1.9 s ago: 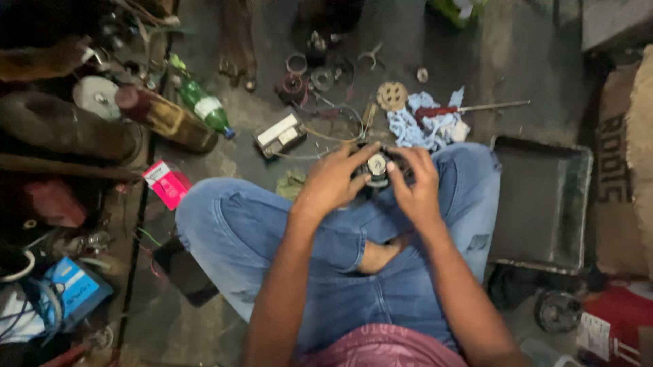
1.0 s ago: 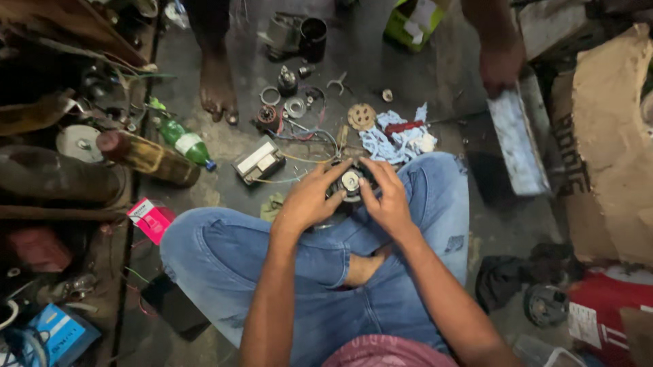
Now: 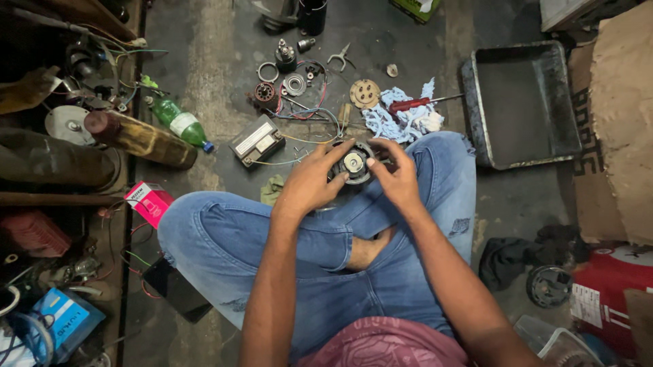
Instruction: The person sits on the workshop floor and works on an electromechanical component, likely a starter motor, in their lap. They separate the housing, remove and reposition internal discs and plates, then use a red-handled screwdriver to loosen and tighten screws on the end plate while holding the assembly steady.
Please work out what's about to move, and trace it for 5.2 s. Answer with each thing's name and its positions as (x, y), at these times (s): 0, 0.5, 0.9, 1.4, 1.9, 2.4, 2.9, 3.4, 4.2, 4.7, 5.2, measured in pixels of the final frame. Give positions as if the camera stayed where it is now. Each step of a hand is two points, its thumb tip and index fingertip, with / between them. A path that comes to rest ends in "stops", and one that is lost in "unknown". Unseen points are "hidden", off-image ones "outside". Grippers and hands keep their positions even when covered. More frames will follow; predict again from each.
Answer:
small thin metal disc: (392, 70) (392, 70) (392, 70) (392, 70) (392, 70) (392, 70) (392, 70) (392, 70) (392, 70) (392, 70) (384, 93)
left hand: (346, 179)/(351, 138) (347, 177)/(352, 135) (346, 180)/(350, 140) (346, 178)/(351, 138) (346, 179)/(351, 138) (346, 180)/(352, 138) (345, 178)/(356, 141) (348, 179)/(355, 140) (347, 180)/(355, 139) (322, 140)/(313, 118) (301, 100)/(318, 100)
right hand: (369, 162)/(370, 142) (369, 165)/(367, 156) (366, 165)/(368, 155) (380, 160)/(376, 142) (379, 166)/(370, 160) (369, 170)/(370, 161) (369, 171)/(366, 145) (369, 167)/(368, 149) (374, 153)/(381, 136) (405, 64)/(406, 59) (389, 71)/(397, 63)

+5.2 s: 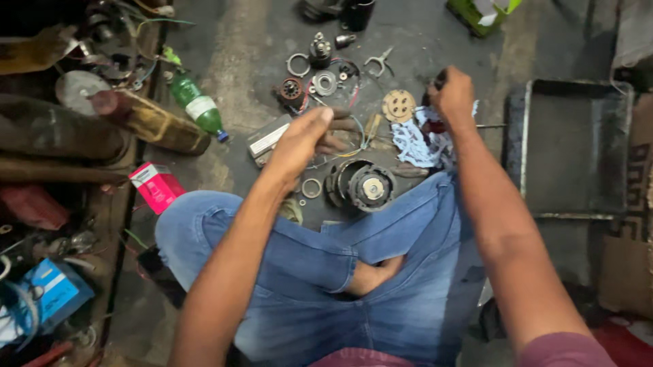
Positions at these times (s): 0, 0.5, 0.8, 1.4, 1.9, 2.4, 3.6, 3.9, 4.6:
small thin metal disc: (420, 117) (405, 142) (378, 174) (375, 179) (374, 191) (376, 192) (376, 192) (391, 179) (364, 145)
left hand: (328, 112)/(347, 113) (357, 148)/(352, 142) (371, 175)/(364, 164) (367, 164)/(360, 160) (360, 163)/(359, 154) (368, 182)/(366, 166) (367, 181)/(367, 165) (377, 180)/(368, 170) (360, 157)/(351, 161)
right hand: (430, 82)/(440, 76) (416, 141)/(412, 132) (389, 174)/(394, 160) (373, 190)/(390, 167) (373, 201)/(389, 176) (372, 200)/(387, 175) (372, 200)/(386, 174) (385, 190)/(402, 165) (371, 167)/(363, 134)

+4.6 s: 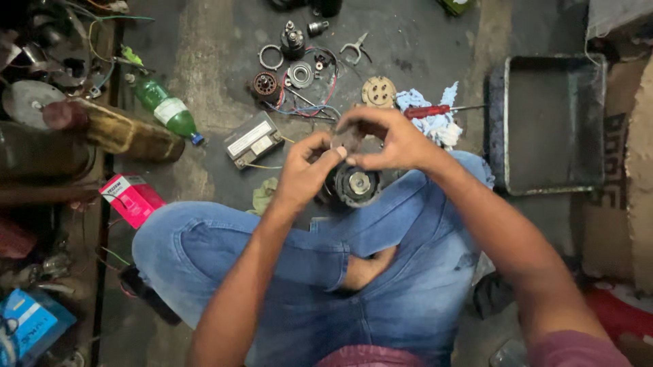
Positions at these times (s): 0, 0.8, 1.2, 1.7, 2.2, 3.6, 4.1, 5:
small thin metal disc: (347, 140) (338, 121) (326, 125) (325, 128) (367, 169) (363, 178) stops
left hand: (344, 150)/(335, 156) (334, 129)/(331, 138) (317, 128)/(320, 138) (331, 131)/(329, 139) (358, 170)/(356, 159) (357, 173)/(347, 147) stops
right hand: (356, 160)/(344, 127) (450, 46)/(450, 37) (385, 162)/(387, 151) (363, 189)/(362, 181) (370, 187)/(386, 157) (357, 192)/(372, 172) (357, 192)/(373, 173) (381, 92)/(389, 70)

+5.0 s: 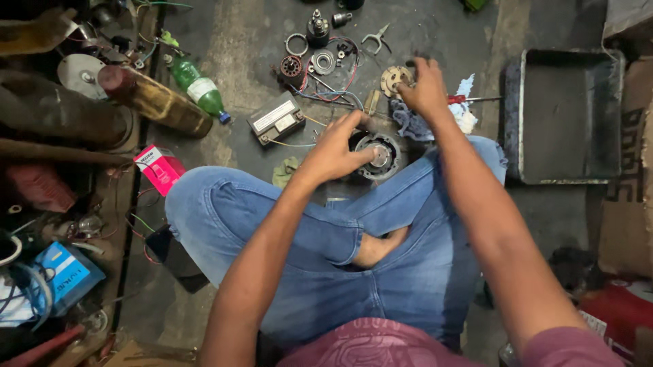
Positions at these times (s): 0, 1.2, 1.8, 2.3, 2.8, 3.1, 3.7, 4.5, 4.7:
round beige end plate: (396, 82) (436, 127) (367, 116) (327, 99) (349, 108) (342, 89) (321, 94) (344, 105) (340, 109)
light blue shredded rag: (428, 115) (428, 115) (428, 115) (416, 108) (416, 95) (415, 101) (424, 100) (428, 108) (428, 108)
left hand: (375, 153)/(367, 125) (383, 141)/(377, 111) (351, 100)/(367, 87) (294, 84)/(329, 69) (323, 90)/(352, 79) (321, 65)/(345, 59) (297, 77)/(319, 65) (324, 100)/(346, 91) (319, 106)/(347, 92)
right hand: (399, 81)/(408, 60) (457, 126)/(434, 113) (389, 106)/(377, 108) (410, 105)/(410, 91) (425, 79)/(432, 68) (433, 74)/(434, 64) (433, 102)/(444, 93) outside outside

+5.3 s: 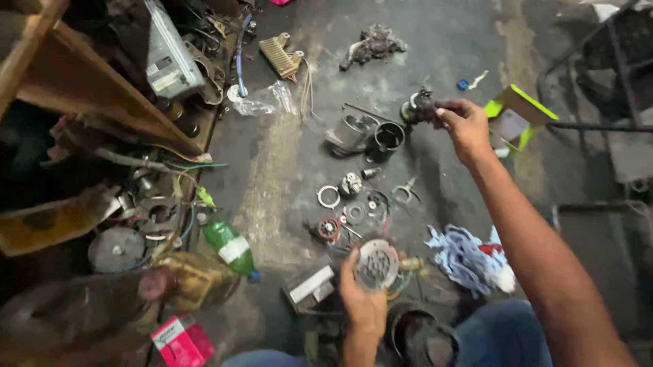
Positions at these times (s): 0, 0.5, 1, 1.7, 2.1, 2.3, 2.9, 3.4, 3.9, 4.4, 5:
round beige end plate: (375, 265) (364, 251) (374, 251) (378, 259) (384, 259) (374, 246) (385, 249) (380, 250) (379, 251) (385, 254) (380, 250)
dark greasy rag: (425, 108) (500, 114) (486, 237) (497, 234) (399, 261) (389, 277) (431, 260) (439, 261) (418, 259) (416, 263) (406, 255)
left hand: (350, 255)/(371, 240) (341, 236)/(358, 224) (354, 230)/(377, 222) (356, 239)/(386, 231) (368, 233)/(386, 226) (363, 228)/(383, 221) (367, 229)/(388, 222) (360, 230)/(383, 226) (360, 232)/(384, 226) (365, 232)/(388, 226) (362, 229)/(382, 223)
right hand: (436, 110)/(434, 102) (541, 80)/(532, 82) (505, 219)/(491, 213) (489, 238)/(498, 225) (399, 269)/(399, 254) (389, 285)/(385, 272) (420, 269)/(422, 255) (428, 266)/(429, 253) (415, 266)/(415, 250) (412, 277)/(409, 260) (399, 267)/(397, 254)

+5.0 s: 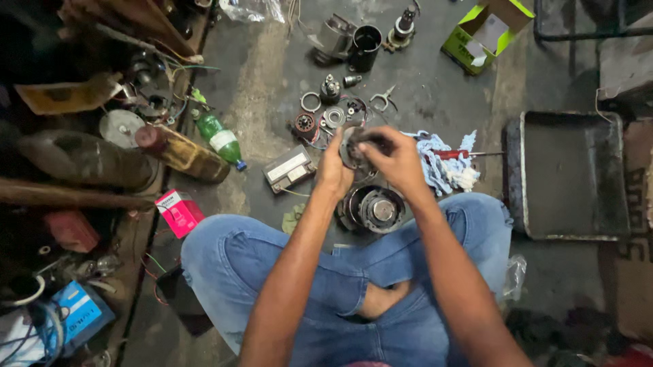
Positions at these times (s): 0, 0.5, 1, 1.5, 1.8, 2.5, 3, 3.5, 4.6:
round beige end plate: (353, 148) (340, 141) (383, 180) (402, 185) (395, 184) (400, 186) (395, 202) (384, 208) (382, 208)
dark greasy rag: (369, 143) (435, 138) (428, 130) stops
left hand: (337, 126)/(356, 123) (316, 122)/(341, 118) (408, 192)/(376, 131) (365, 160)/(369, 150) (376, 173)/(381, 169) (380, 181)/(384, 176) (361, 181)/(364, 176) (363, 195)/(366, 187) (366, 200)/(365, 189)
right hand: (362, 152)/(361, 141) (428, 144)/(435, 130) (390, 215)/(390, 165) (395, 217)/(420, 184) (389, 215)/(412, 177) (394, 205)/(407, 172) (396, 213)/(402, 188) (388, 221)/(391, 197) (387, 222)/(386, 196)

